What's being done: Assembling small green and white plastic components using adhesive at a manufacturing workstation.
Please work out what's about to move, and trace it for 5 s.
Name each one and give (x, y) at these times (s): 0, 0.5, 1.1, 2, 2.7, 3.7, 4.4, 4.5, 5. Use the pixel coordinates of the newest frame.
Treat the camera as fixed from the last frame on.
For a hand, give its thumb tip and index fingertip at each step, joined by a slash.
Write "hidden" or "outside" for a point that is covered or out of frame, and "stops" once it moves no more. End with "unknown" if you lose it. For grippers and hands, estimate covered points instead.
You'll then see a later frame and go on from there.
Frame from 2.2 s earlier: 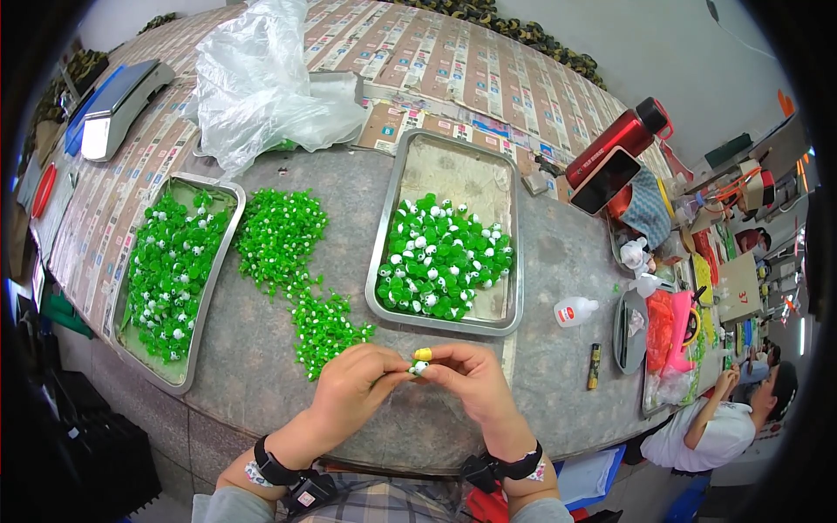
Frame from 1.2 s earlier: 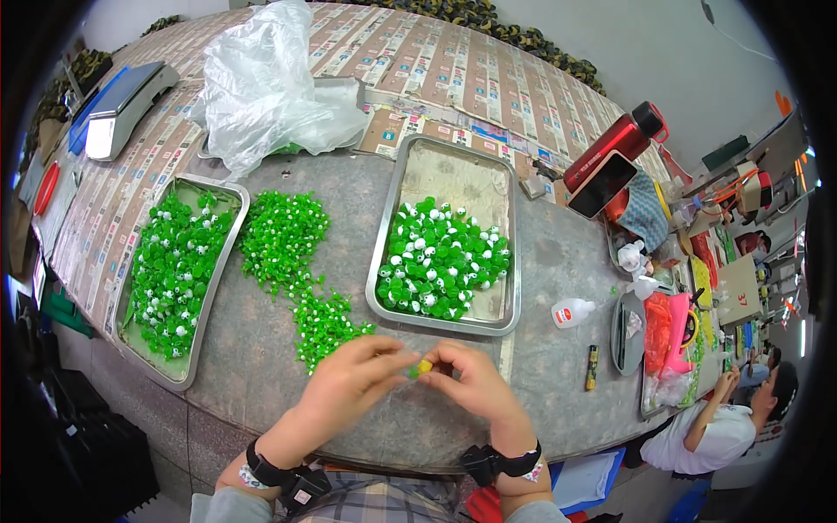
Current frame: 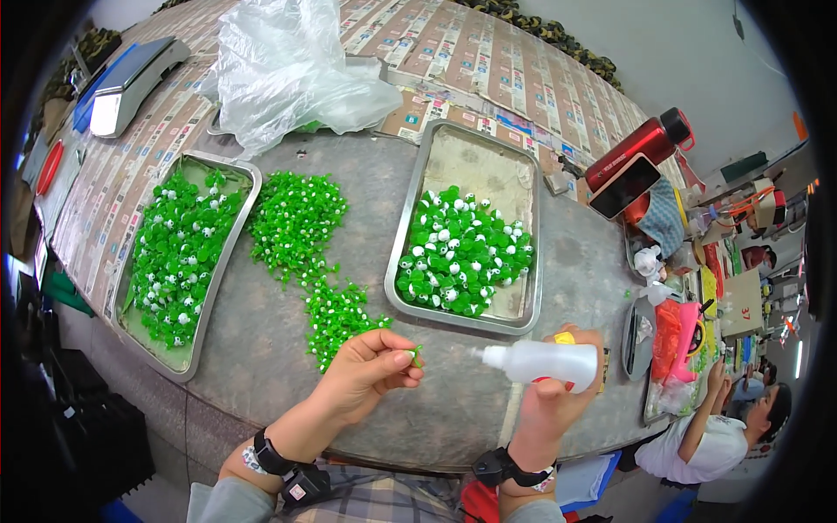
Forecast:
white plastic glue bottle: (544, 363) (510, 377) (512, 369) (591, 340) (584, 322) stops
small green plastic sprig: (416, 354) (417, 354) (419, 354) (418, 359) (406, 353) (417, 359) (423, 366) (424, 368) (256, 277)
white bead with green base: hidden hidden hidden hidden hidden (439, 361) (433, 364) (432, 365) (258, 275)
right hand: (547, 393)/(558, 348) (490, 404)/(532, 362) (500, 398)/(540, 353) (594, 352)/(598, 334) (527, 307)/(542, 294) (444, 369)/(440, 348) (442, 364)/(434, 346) (440, 366)/(431, 349) (433, 356)/(436, 344)

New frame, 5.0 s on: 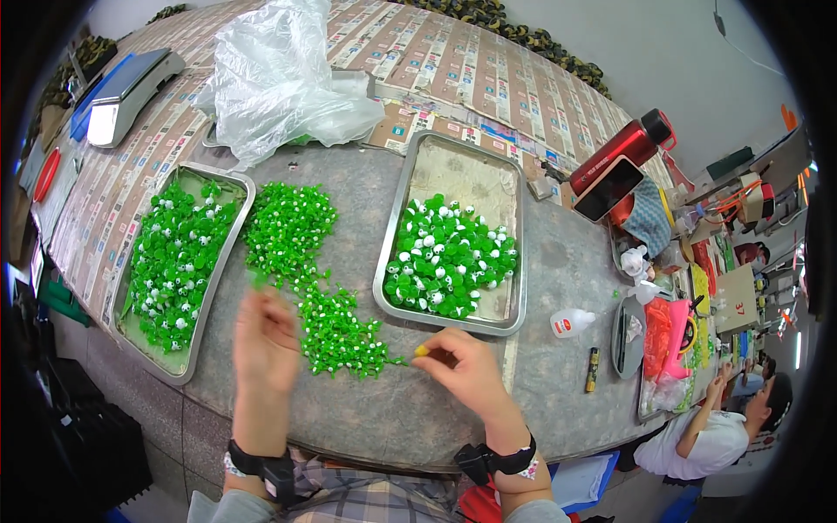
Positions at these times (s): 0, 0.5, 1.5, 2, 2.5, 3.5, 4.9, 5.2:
white plastic glue bottle: (569, 322) (569, 322) (569, 322) (569, 322) (569, 322) (569, 322) (530, 380) (511, 382)
small green plastic sprig: (400, 361) (431, 355) (426, 320) hidden hidden hidden (417, 366) (418, 368)
left hand: (257, 292)/(270, 285) (419, 362)/(423, 343) (413, 334)/(412, 325) (376, 322)/(381, 311) (390, 330)/(391, 330) (405, 315)/(407, 306) (405, 363)/(403, 359) (406, 366)/(405, 362)
right hand: (427, 358)/(431, 346) (435, 363)/(440, 354) (316, 467)/(311, 455) (305, 478)/(300, 465) (297, 461)/(292, 450) (359, 432)/(357, 422) (521, 415)/(547, 367) (488, 414)/(532, 363)

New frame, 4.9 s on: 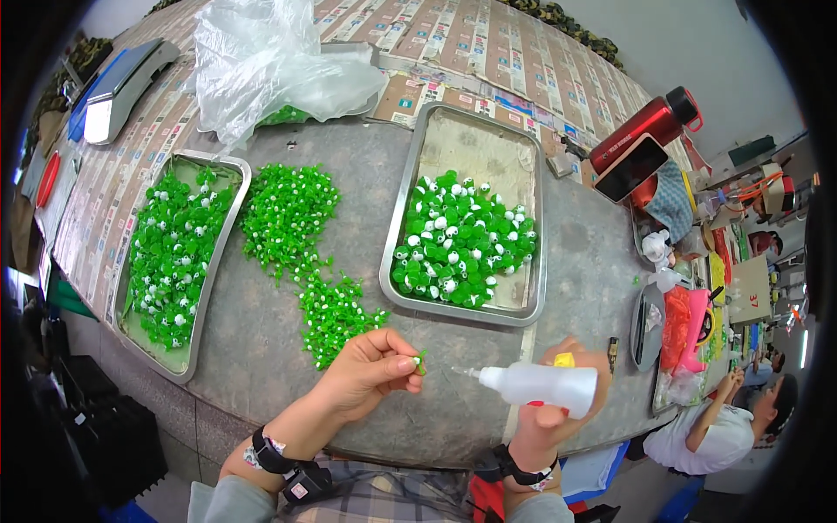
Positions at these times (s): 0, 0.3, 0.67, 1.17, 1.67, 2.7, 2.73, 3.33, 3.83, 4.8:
white plastic glue bottle: (544, 387) (524, 389) (514, 387) (528, 381) (523, 385) (597, 310) stops
left hand: (407, 360)/(406, 354) (409, 363)/(408, 358) (410, 362)/(408, 360) (410, 361)/(408, 362) (410, 362)/(408, 352) (406, 358)/(401, 351) (408, 358)/(403, 351) (421, 372)/(417, 363) (407, 355)/(407, 348) (417, 365)/(411, 357)
right hand: (534, 427)/(563, 366) (497, 423)/(547, 363) (488, 420)/(542, 363) (520, 415)/(550, 366) (508, 411)/(545, 362) (537, 282)/(547, 262) (519, 275)/(523, 256) (444, 373)/(439, 349) (443, 367)/(444, 347) (441, 360)/(431, 338)

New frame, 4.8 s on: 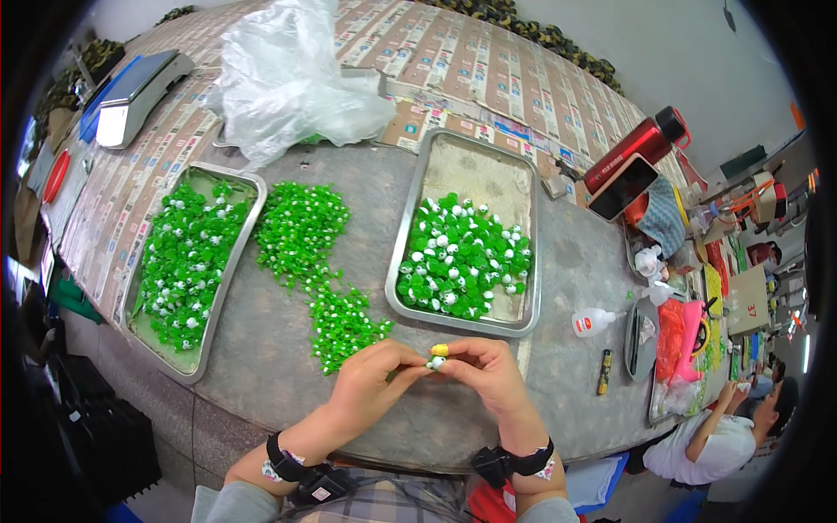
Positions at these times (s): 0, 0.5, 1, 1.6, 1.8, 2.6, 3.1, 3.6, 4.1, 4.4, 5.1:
left hand: (421, 372)/(416, 365) (149, 332)/(146, 327) unknown
right hand: (444, 368)/(435, 348) (464, 364)/(459, 335) (441, 375)/(435, 350) (444, 364)/(439, 344) (461, 351)/(455, 333) (427, 366)/(423, 351) (406, 388)/(402, 373) (418, 362)/(412, 345) (430, 378)/(422, 357) (446, 364)/(447, 357) (451, 368)/(457, 356)

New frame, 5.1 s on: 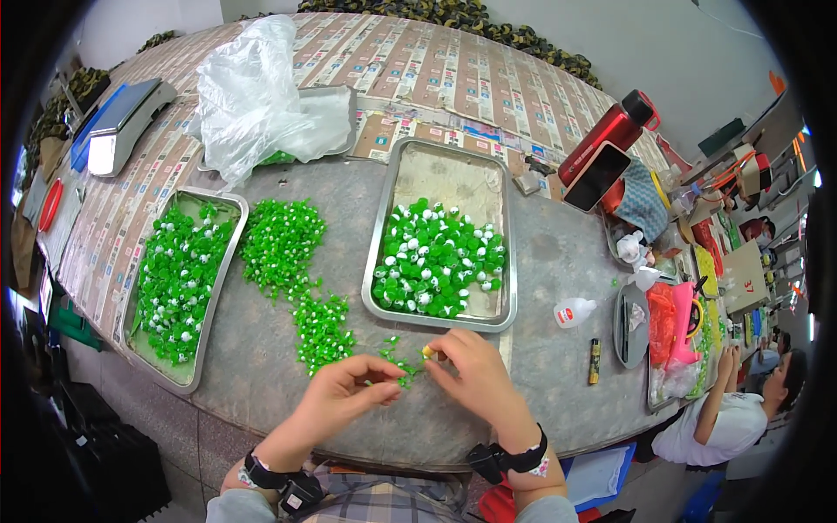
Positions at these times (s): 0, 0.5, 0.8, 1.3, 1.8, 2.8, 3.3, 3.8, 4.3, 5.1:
white plastic glue bottle: (573, 311) (573, 311) (573, 311) (578, 311) (512, 377) (500, 371) (502, 376) (579, 308) (572, 308) (572, 308)
left hand: (391, 390)/(395, 373) (419, 389)/(423, 372) (398, 361)/(409, 352) (396, 363)/(408, 353) (399, 364)/(400, 363) (397, 360)/(401, 365) (398, 364)/(395, 355) (393, 361)/(393, 352) (394, 358)/(395, 352) (406, 371)/(409, 365)
right hand: (430, 365)/(435, 353) (429, 380)/(427, 376) (616, 317)/(626, 311) (566, 310)/(567, 304) (501, 407)/(538, 356) (481, 398)/(524, 356) (483, 401)/(518, 359) (587, 315)/(591, 299) (570, 306)/(588, 283) (433, 373)/(430, 360)

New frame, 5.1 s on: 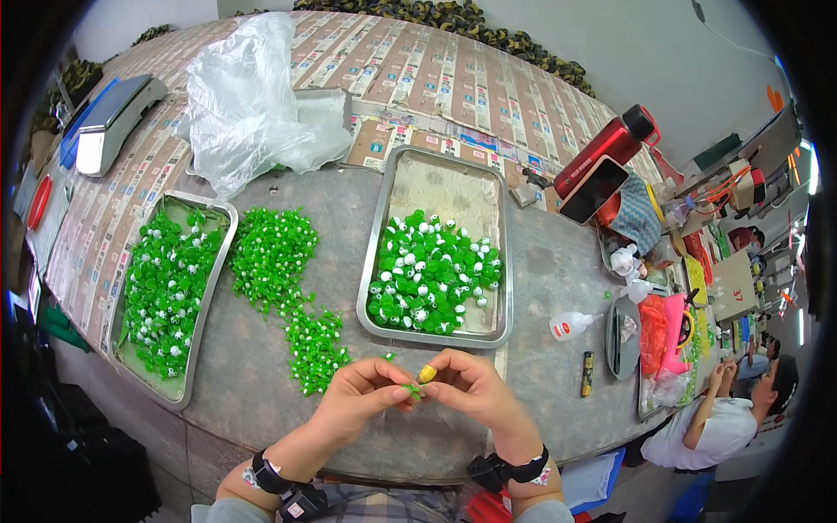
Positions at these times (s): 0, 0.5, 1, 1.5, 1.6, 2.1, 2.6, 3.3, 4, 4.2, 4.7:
white plastic glue bottle: (569, 326) (569, 326) (569, 326) (569, 326) (569, 326) (569, 326) (569, 326) (569, 326) (521, 382) (495, 395) (475, 401)
left hand: (401, 389)/(404, 383) (392, 379)/(395, 373) (395, 379)/(396, 375) (397, 383)/(398, 377) (400, 384)/(398, 379) (402, 387)/(398, 380) (205, 325)/(221, 312) (381, 378)/(394, 367) (384, 383)/(389, 378) (382, 383)/(384, 381) unknown
right hand: (429, 391)/(425, 377) (429, 390)/(422, 373) (431, 389)/(429, 369) (429, 388)/(428, 372) (427, 388)/(425, 371) (424, 382)/(414, 369) (419, 384)/(420, 373) (589, 326)/(612, 313) (508, 414)/(540, 357) (480, 427)/(522, 370) (446, 433)/(500, 377)

